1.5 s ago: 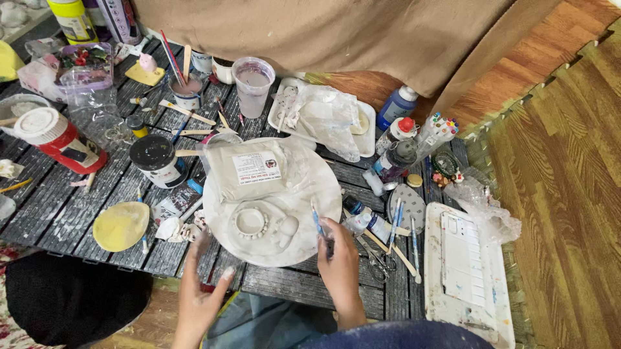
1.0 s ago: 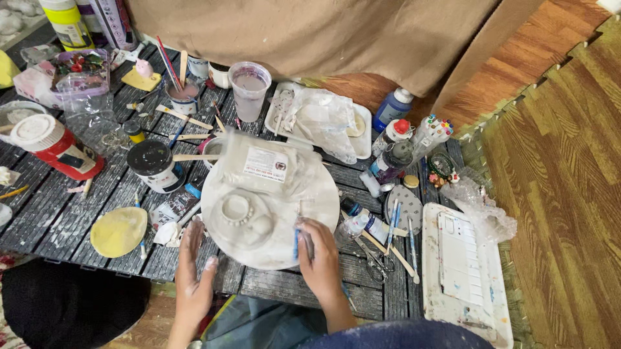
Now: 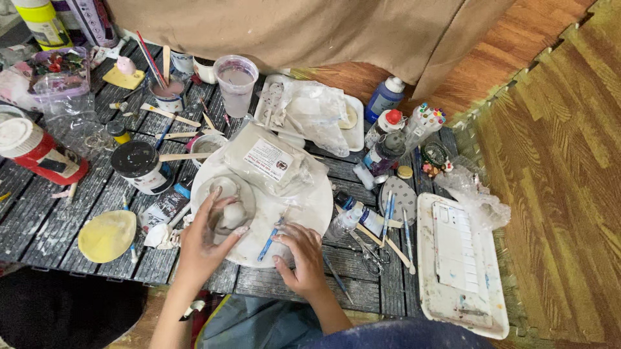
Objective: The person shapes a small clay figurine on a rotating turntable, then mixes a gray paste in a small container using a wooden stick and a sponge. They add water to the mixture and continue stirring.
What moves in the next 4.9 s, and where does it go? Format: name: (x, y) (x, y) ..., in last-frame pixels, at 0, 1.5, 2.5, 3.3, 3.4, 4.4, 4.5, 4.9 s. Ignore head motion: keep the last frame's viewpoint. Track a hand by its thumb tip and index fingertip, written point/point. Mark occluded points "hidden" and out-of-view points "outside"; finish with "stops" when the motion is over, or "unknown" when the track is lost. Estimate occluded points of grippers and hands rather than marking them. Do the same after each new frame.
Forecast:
left hand: (245, 232)/(217, 187) (275, 203)/(268, 170) (205, 207)/(194, 170) (216, 247)/(171, 220) (220, 241)/(183, 208) (238, 231)/(213, 196) (240, 234)/(215, 198) (227, 250)/(225, 226)
right hand: (276, 257)/(277, 238) (294, 255)/(295, 236) (289, 242)/(290, 234) (287, 243)/(289, 231) (287, 244)/(289, 232) (288, 243)/(294, 225) stops

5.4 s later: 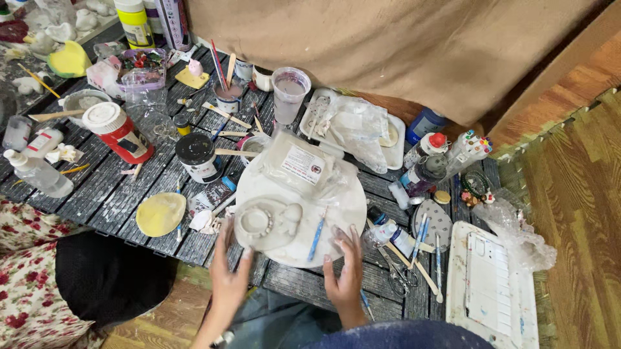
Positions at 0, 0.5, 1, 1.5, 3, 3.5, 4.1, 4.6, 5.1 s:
gray clay figurine: (267, 223) (307, 242) (316, 242) (317, 241) (276, 187) stops
blue sculpting tool: (316, 238) (341, 209) (344, 206) (340, 204) (292, 231) stops
labeled plastic packet of clay: (302, 168) (283, 174) (280, 178) (275, 183) (339, 183) stops
small lump of gray clay: hidden hidden hidden hidden hidden hidden (343, 194) (325, 254) (278, 279)
left hand: (249, 249)/(228, 221) (269, 271)/(258, 238) (236, 268)/(233, 245) (194, 258)/(225, 242) (232, 271)/(227, 249) (229, 270)/(225, 249) (229, 270)/(224, 248) (248, 277)/(249, 255) (280, 287)/(279, 277)
right hand: (327, 255)/(337, 238) (332, 254)/(350, 236) (343, 247)/(354, 231) (351, 239)/(365, 223) (335, 194)/(344, 192) (336, 188)/(360, 176) (347, 192)/(350, 193) (323, 253)/(322, 245) (292, 277)/(293, 267)

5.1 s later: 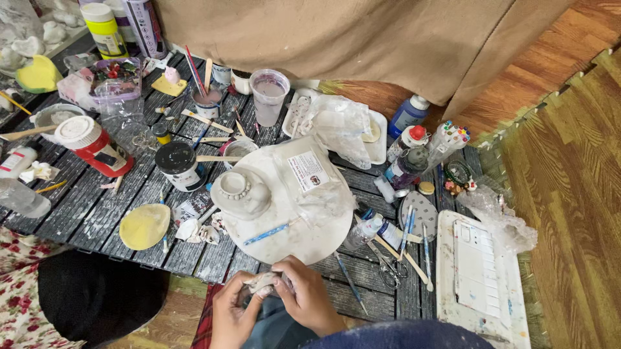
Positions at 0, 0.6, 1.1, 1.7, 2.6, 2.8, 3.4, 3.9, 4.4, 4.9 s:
round white turntable: (287, 205) (288, 206) (302, 212) stops
small lump of gray clay: (262, 283) (220, 268) (229, 262) (308, 252) (329, 268) (328, 269) (317, 297) (318, 287) (324, 275) (335, 264)
small plastic tub of gray paste: (239, 152) (239, 152) (239, 152) (239, 152) (239, 152) (239, 152) (240, 187) (228, 145) (259, 193) (230, 210)
wooden stirring stick: (217, 159) (217, 159) (217, 159) (217, 159) (217, 159) (217, 159) (235, 195) (218, 158) (242, 207) (214, 235)
left hand: (264, 290)/(263, 280) (220, 275)/(217, 264) (226, 275)/(222, 258) (304, 265)/(303, 247) (159, 230)/(177, 209) (217, 168)/(213, 153) (226, 211)/(245, 171) (227, 168)/(218, 129) (243, 226)/(252, 172) (227, 248)/(229, 173)
right hand: (275, 280)/(275, 269) (333, 229)/(340, 215) (334, 233)/(332, 226) (317, 255)/(304, 239) (341, 249)/(333, 265) (336, 251)/(329, 268) (320, 292)/(316, 294) (322, 276)/(317, 291) (318, 260)/(318, 274) (321, 256)/(326, 259)

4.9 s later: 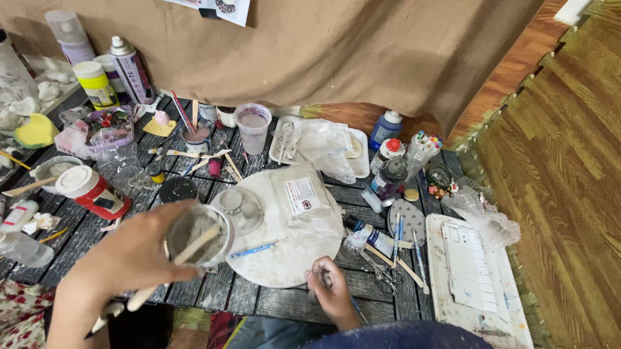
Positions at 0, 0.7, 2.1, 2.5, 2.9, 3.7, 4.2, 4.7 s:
gray clay figurine: (238, 209) (238, 209) (238, 209) (230, 225) (234, 228) stops
small lump of gray clay: (322, 279) hidden (326, 281) (323, 277) (333, 284) (289, 260) (308, 263) (316, 257)
small plastic tub of gray paste: (198, 238) (304, 260) (286, 271) stops
wooden stirring stick: (179, 263) (302, 287) (278, 295) stops
left hand: (203, 275)/(201, 204) (319, 291)/(286, 239) (254, 248)/(242, 220) (262, 231)/(260, 218) (245, 248)/(242, 238) (277, 275)/(276, 257) (275, 270)/(273, 255) (258, 268)/(258, 255)
right hand: (308, 273)/(313, 275) (332, 266)/(328, 250) (315, 280)/(318, 260) (311, 283)/(315, 258) (321, 288)/(321, 266) (292, 269)/(292, 252) (298, 262)/(303, 257) (307, 256)/(310, 253)

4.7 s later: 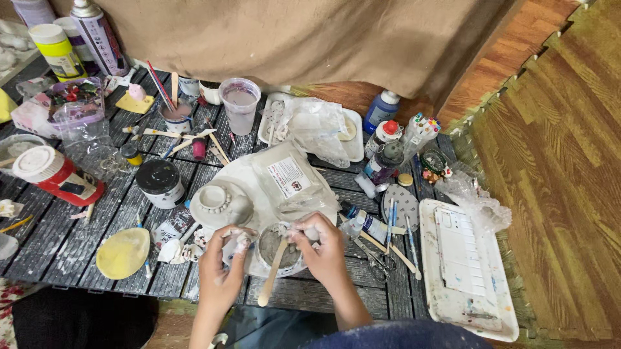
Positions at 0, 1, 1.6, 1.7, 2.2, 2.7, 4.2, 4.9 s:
small lump of gray clay: (305, 234) (277, 242) (279, 242) (287, 243) (302, 239) (280, 239) (302, 244) (288, 250)
left hand: (245, 245)/(244, 232) (266, 251)/(261, 236) (266, 250)/(263, 236) (266, 250)/(265, 237) (267, 251)/(259, 236) (264, 249)/(261, 233) (265, 254)/(261, 236) (273, 263)/(269, 246)
right hand: (296, 232)/(298, 230) (280, 250)/(279, 235) (285, 244)/(281, 235) (285, 244)/(282, 234) (288, 240)/(288, 230) (281, 246)/(281, 229) (291, 246)/(294, 237) (289, 251)/(287, 238)

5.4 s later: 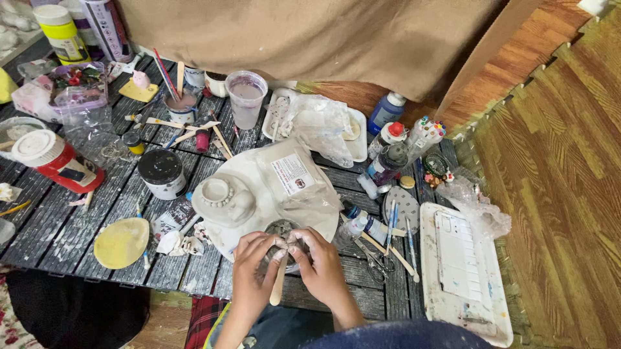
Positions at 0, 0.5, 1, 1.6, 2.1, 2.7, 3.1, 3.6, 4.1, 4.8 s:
small lump of gray clay: (286, 244) (307, 242) (294, 250) (277, 248) (318, 247) (301, 239) (301, 241) (297, 248) (321, 234) (300, 242)
left hand: (279, 259)/(276, 237) (281, 258)/(280, 241) (282, 259)/(282, 242) (279, 253)/(274, 246) (284, 262)/(278, 246) (293, 264)/(289, 231) (284, 257)/(288, 235) (282, 258)/(285, 240) (290, 257)/(292, 233) (287, 254)/(286, 239)
right hand: (292, 246)/(293, 235) (297, 245)/(294, 237) (295, 251)/(294, 240) (287, 255)/(293, 246) (305, 242)/(314, 232) (302, 246)/(316, 218) (299, 247)/(304, 225) (298, 248)/(303, 239) (326, 233)/(327, 225) (305, 245)/(307, 235)

